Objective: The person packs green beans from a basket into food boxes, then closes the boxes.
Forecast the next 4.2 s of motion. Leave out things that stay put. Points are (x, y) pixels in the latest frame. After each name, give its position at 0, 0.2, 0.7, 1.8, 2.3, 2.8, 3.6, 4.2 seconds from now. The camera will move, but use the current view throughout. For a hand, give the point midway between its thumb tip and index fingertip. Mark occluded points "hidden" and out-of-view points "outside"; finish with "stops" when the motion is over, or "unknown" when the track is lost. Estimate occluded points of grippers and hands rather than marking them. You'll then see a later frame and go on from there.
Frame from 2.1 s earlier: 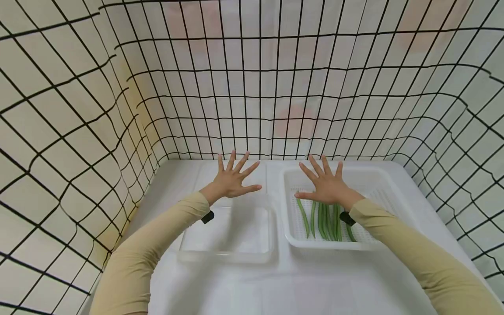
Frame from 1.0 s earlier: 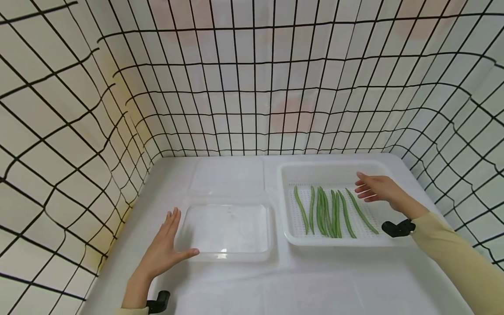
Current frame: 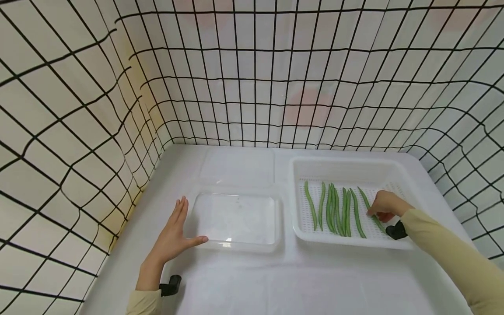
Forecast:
green bean: (369, 209) (370, 209) (361, 200) (215, 210) (208, 215) stops
right hand: (373, 213) (373, 214) (361, 201) (217, 211) (219, 211) (277, 178) (359, 194) (355, 205)

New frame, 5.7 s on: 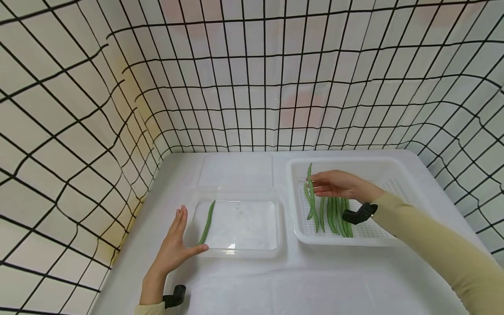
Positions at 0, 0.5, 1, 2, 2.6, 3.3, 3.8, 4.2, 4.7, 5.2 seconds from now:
green bean: (312, 192) (260, 203) (227, 215) (219, 223) stops
green bean: (348, 216) (348, 216) (348, 216) (348, 216) (348, 216) (348, 216) (347, 213) (345, 205) (338, 197) (310, 197)
right hand: (311, 180) (261, 191) (229, 203) (276, 178) (341, 177) (350, 197) (340, 202) (344, 192) (335, 179) (307, 177)

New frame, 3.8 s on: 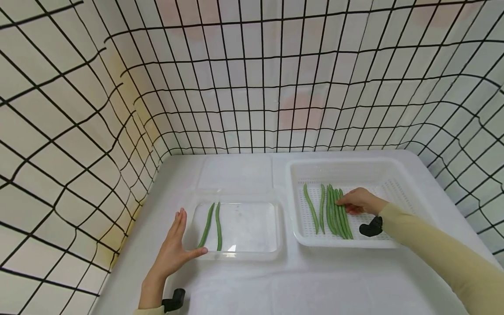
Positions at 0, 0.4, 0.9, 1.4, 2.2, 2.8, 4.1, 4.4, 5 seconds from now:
green bean: (346, 215) (344, 207) (337, 199) (309, 199) (245, 218) (238, 225) stops
right hand: (340, 204) (344, 193) (334, 181) (306, 178) (243, 201) (244, 209) (346, 187) (344, 195) (336, 202)

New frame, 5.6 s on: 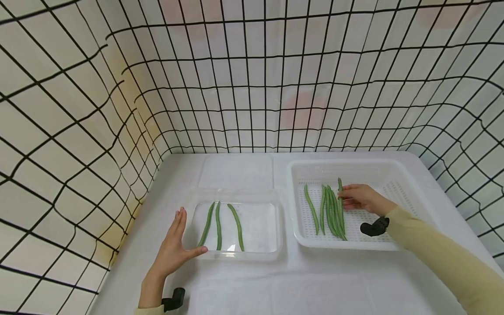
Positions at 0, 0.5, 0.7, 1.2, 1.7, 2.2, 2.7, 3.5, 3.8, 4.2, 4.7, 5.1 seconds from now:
green bean: (341, 203) (341, 196) (335, 196) (292, 201) (247, 226) stops
green bean: (337, 216) (337, 216) (337, 216) (337, 216) (337, 216) (337, 216) (337, 216) (341, 217) (340, 216) (334, 204) (312, 187) (276, 196)
right hand: (342, 191) (343, 183) (336, 183) (291, 186) (258, 201) (278, 188) (325, 187) (337, 205) (336, 206) (335, 192) (313, 174) (279, 181)

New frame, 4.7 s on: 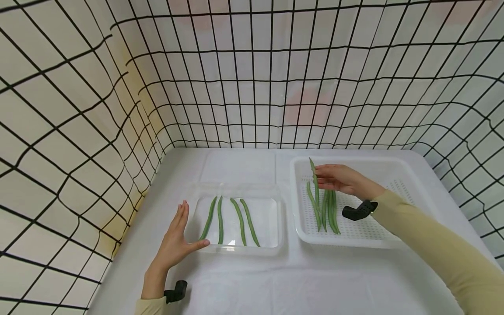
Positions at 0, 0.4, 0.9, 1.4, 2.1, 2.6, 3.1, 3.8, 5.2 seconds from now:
green bean: (317, 185) (281, 192) (266, 219) stops
green bean: (335, 210) (335, 210) (335, 210) (335, 210) (335, 210) (329, 206) (334, 204) (317, 199) (258, 221)
right hand: (316, 171) (282, 177) (265, 195) (302, 179) (341, 195) (329, 201) (332, 195) (313, 187) (284, 186)

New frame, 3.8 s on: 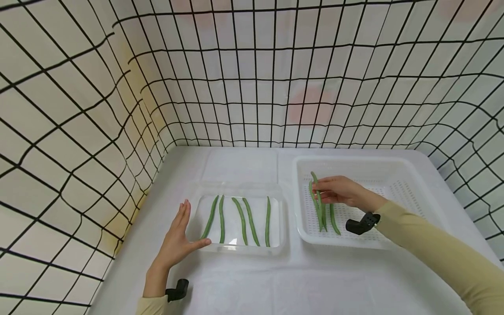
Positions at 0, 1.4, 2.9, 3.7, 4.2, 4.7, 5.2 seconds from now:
green bean: (319, 199) (260, 221) stops
green bean: (332, 213) (332, 213) (321, 208) (319, 209) (321, 194) (309, 189) (274, 196)
right hand: (315, 187) (285, 186) (325, 203) (319, 200) (323, 188) (310, 182) (276, 188)

